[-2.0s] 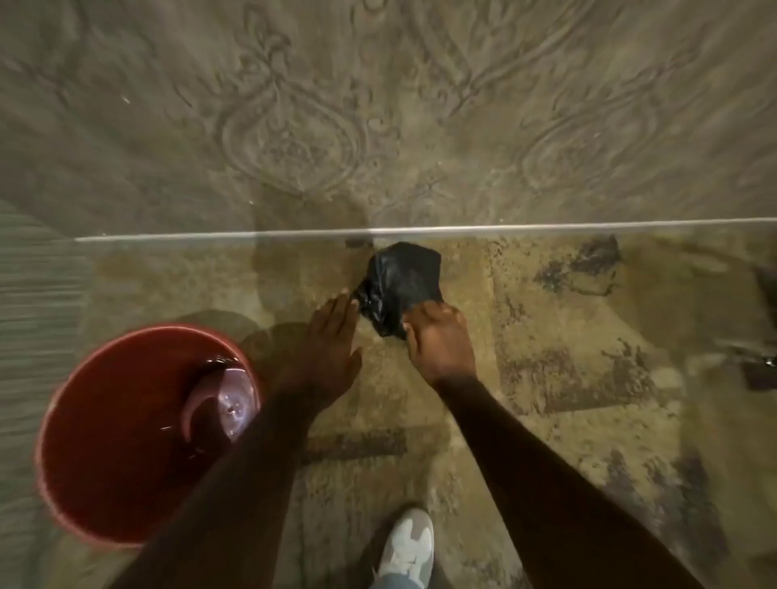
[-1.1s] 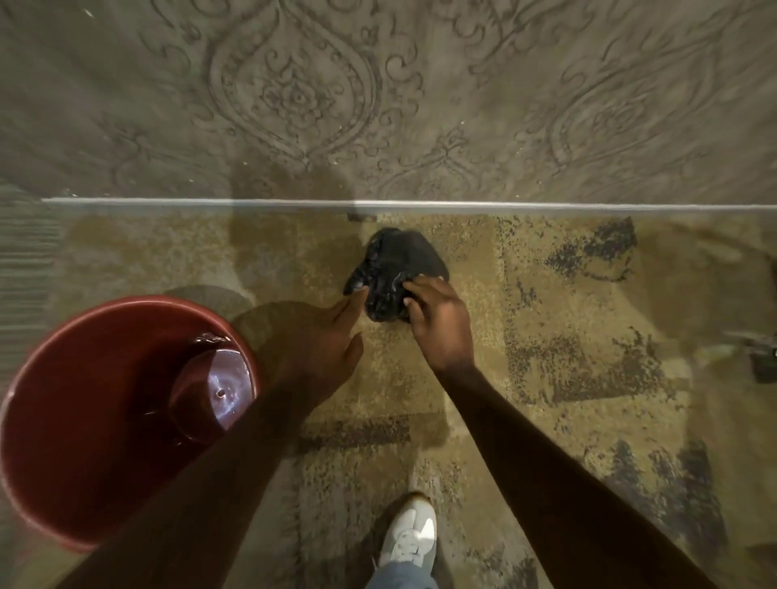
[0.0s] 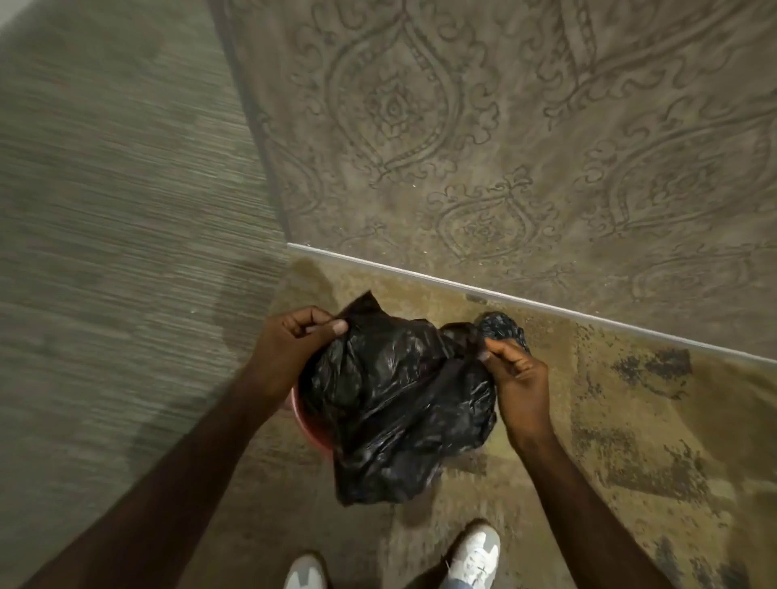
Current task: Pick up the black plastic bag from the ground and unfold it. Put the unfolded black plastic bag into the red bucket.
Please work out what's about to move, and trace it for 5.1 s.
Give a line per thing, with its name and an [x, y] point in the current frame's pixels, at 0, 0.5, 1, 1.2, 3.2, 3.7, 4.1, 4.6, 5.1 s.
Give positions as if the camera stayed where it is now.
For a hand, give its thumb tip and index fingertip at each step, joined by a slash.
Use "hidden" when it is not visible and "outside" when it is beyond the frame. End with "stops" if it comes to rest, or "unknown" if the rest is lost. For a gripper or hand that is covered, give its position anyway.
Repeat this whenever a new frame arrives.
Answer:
black plastic bag: [395, 395] [367, 351] [408, 366] [414, 371] hidden [345, 415] [355, 410] [358, 394] [358, 383]
left hand: [346, 329]/[340, 337] [244, 366]/[240, 375] [366, 337]/[390, 362] [400, 365]/[379, 312] unknown
right hand: [479, 350]/[472, 336] [526, 340]/[525, 326] [438, 353]/[426, 353] [428, 368]/[430, 369] unknown

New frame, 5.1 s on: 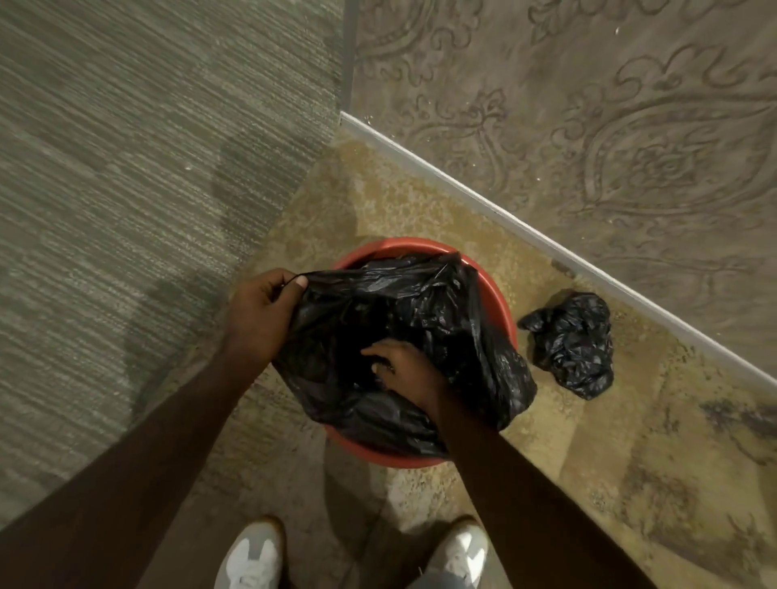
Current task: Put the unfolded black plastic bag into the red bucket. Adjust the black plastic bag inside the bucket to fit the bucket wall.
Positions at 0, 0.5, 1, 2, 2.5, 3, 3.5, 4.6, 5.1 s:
black plastic bag: [395, 350] [395, 353] [397, 343] [397, 343] [396, 343] [405, 355] [408, 363] [396, 361] [404, 362]
left hand: [300, 280]/[310, 293] [327, 289]/[325, 287] [342, 244]/[345, 261] [293, 350]/[279, 369] [262, 335]/[290, 330] [278, 398]/[297, 400] [319, 465]/[315, 449] [257, 349]/[268, 337] [342, 323]/[319, 312]
right hand: [379, 367]/[368, 352] [455, 308]/[462, 270] [509, 273]/[508, 284] [505, 363]/[505, 364] [524, 369]/[520, 368] [503, 383]/[513, 358] [500, 421]/[502, 395] [491, 401]/[472, 405] [496, 376]/[481, 375]

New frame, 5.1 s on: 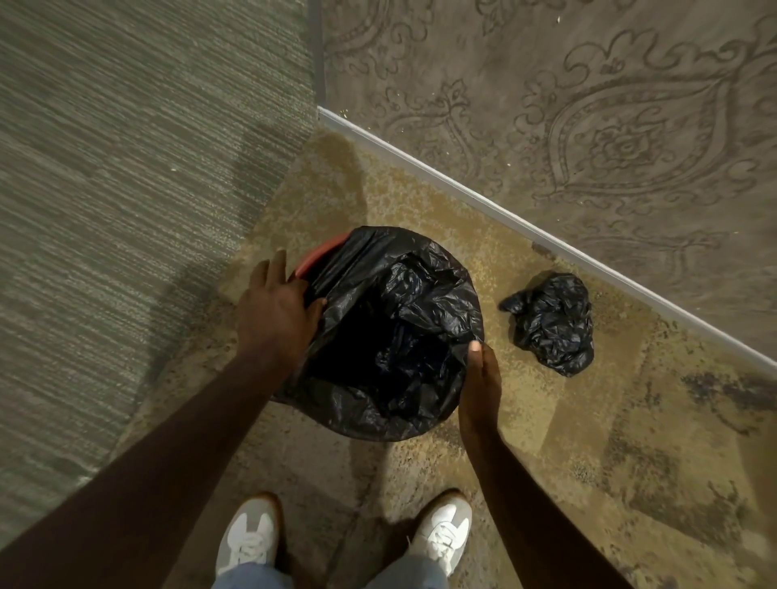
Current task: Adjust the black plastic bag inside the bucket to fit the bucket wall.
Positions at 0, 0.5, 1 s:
left hand: [321, 298]/[300, 290] [293, 234]/[294, 263] [290, 267]/[307, 288]

